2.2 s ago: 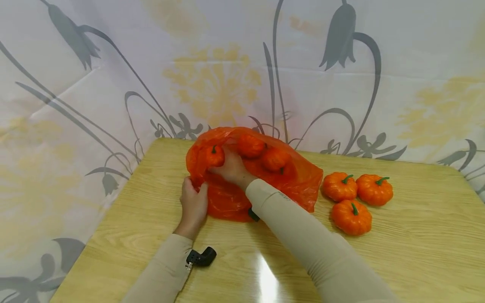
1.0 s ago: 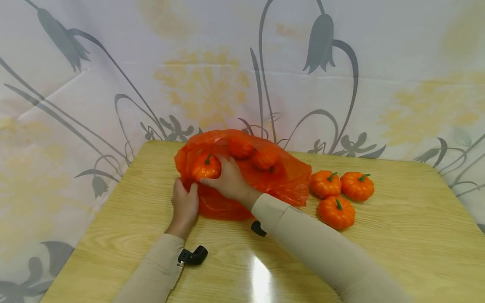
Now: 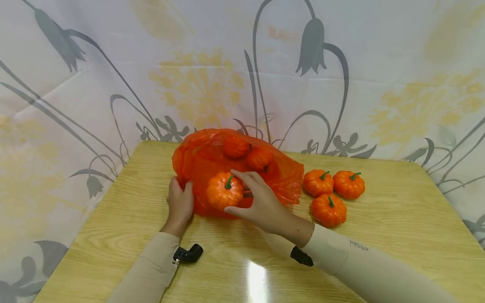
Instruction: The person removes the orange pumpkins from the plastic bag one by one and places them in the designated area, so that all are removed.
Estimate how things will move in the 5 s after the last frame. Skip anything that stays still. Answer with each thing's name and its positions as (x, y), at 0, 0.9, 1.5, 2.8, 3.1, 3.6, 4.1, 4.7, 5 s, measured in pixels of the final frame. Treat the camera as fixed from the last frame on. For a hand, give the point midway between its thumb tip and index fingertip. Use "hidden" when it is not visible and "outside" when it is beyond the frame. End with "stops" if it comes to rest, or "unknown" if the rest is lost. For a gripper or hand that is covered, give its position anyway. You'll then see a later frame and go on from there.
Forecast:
small orange pumpkin: (224, 191) (288, 228) (315, 237) (328, 207) (329, 201) (331, 196) stops
small orange pumpkin: (329, 210) (329, 210) (329, 210) (343, 187) (345, 183) (348, 178) stops
small orange pumpkin: (318, 183) (318, 183) (318, 183) (316, 174) stops
small orange pumpkin: (349, 184) (349, 184) (349, 184) (358, 173) (361, 170) (364, 167) stops
right hand: (230, 190) (292, 227) (316, 235) (330, 205) (332, 199) (334, 195) (334, 194) (335, 189) (313, 191)

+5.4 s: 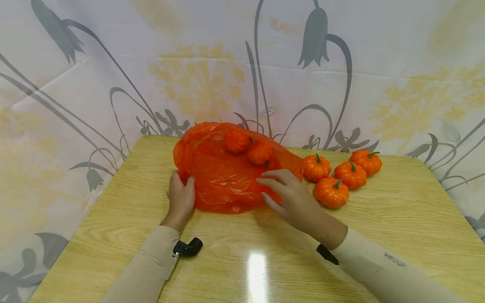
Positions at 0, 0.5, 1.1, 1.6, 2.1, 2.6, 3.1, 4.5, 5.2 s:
small orange pumpkin: (261, 153) (261, 153) (260, 151) (257, 153) (254, 154) (245, 157) (245, 161) (310, 216) (327, 214)
right hand: (262, 189) (238, 169) (251, 161) (257, 155) (256, 155) (248, 158) (255, 165) (321, 214) (337, 214)

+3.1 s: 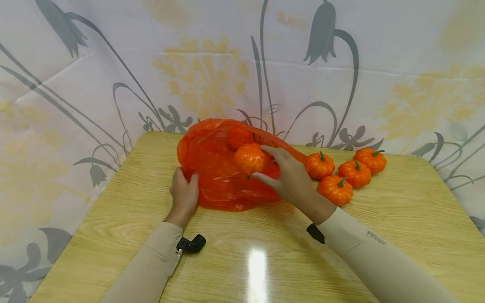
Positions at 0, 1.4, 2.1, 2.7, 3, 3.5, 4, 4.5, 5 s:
small orange pumpkin: (336, 190) (336, 190) (336, 190) (339, 179) stops
small orange pumpkin: (250, 159) (315, 214) (331, 213) (329, 203) stops
right hand: (260, 163) (325, 213) (340, 213) (340, 198) (343, 194) (324, 195) (253, 180) (234, 152) (235, 146)

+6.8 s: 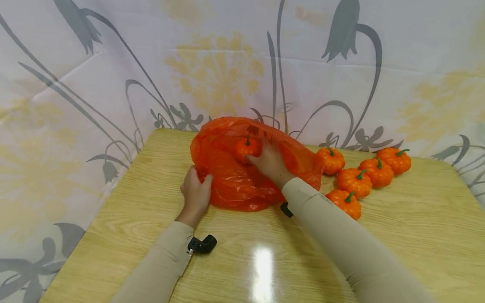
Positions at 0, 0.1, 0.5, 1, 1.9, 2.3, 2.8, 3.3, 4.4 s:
small orange pumpkin: (247, 150) (246, 149) (245, 147) (243, 152) (248, 171) (262, 184) (299, 192) (342, 201) (392, 195)
right hand: (253, 144) (251, 145) (247, 146) (245, 152) (247, 169) (262, 183) (298, 192) (338, 196) (390, 188)

